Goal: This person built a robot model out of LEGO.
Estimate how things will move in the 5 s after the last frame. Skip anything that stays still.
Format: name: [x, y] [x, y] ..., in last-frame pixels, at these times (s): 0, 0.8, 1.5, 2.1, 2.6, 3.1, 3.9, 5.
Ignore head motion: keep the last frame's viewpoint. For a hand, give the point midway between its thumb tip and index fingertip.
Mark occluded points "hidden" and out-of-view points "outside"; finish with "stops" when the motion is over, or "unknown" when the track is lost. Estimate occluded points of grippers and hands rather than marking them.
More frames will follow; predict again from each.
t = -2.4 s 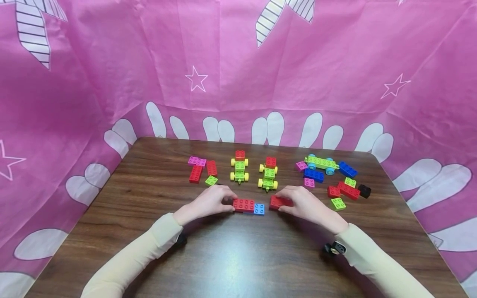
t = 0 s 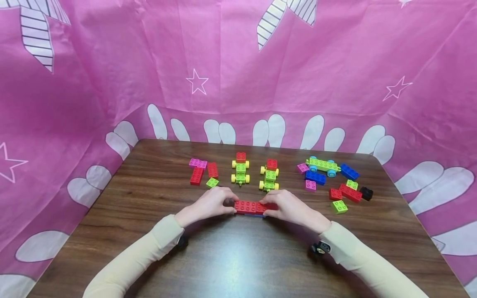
left hand: [242, 209] [242, 209] [243, 209] [246, 209] [246, 208] [245, 208] [245, 192] [243, 156]

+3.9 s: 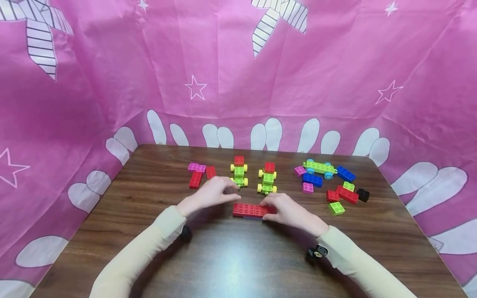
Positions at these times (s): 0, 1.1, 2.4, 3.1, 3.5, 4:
long red brick: [263, 211] [263, 212] [265, 212] [273, 194] [273, 172] [267, 165]
joined red and blue bricks: [247, 211] [247, 212] [248, 212] [256, 193] [257, 171] [251, 166]
green car with yellow wheels and red brick: [239, 172] [239, 172] [241, 179] [241, 181] stops
left hand: [243, 195] [241, 159] [243, 167] stops
right hand: [265, 216] [265, 215] [267, 215] [276, 196] [277, 174] [270, 166]

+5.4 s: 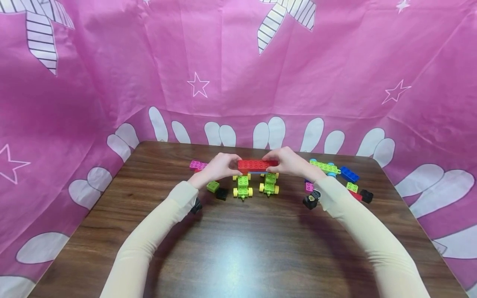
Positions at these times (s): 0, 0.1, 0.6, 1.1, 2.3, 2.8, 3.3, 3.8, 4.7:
right hand: [269, 166] [269, 166] [269, 165] [277, 165] [279, 167] stops

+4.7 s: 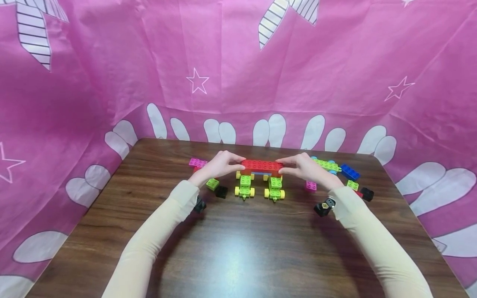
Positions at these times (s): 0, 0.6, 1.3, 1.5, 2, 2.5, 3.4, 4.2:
left hand: [250, 164] [250, 164] [250, 163] [250, 164] [250, 164] [250, 165] [235, 184] [231, 194]

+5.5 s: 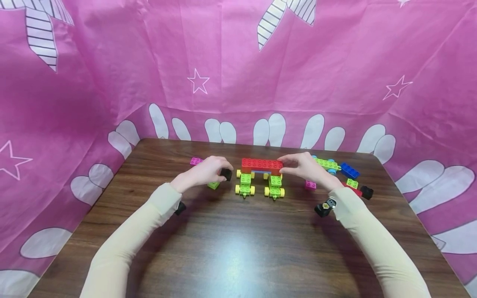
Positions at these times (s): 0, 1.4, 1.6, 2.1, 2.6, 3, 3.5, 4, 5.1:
small black square brick: [226, 174] [237, 159] [238, 158] [240, 159] stops
left hand: [233, 175] [243, 159] [244, 159] [245, 160] stops

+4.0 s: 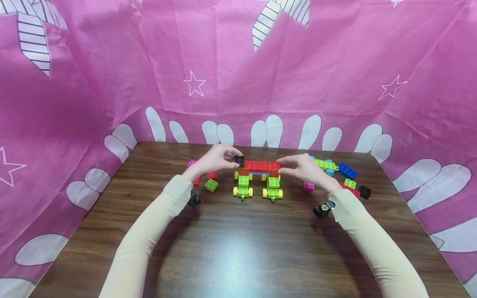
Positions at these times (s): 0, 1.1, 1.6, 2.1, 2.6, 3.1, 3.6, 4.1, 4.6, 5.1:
right hand: [283, 168] [282, 168] [283, 167] [283, 168] [283, 168] [283, 168] [283, 168] [286, 167] [305, 162] [346, 160]

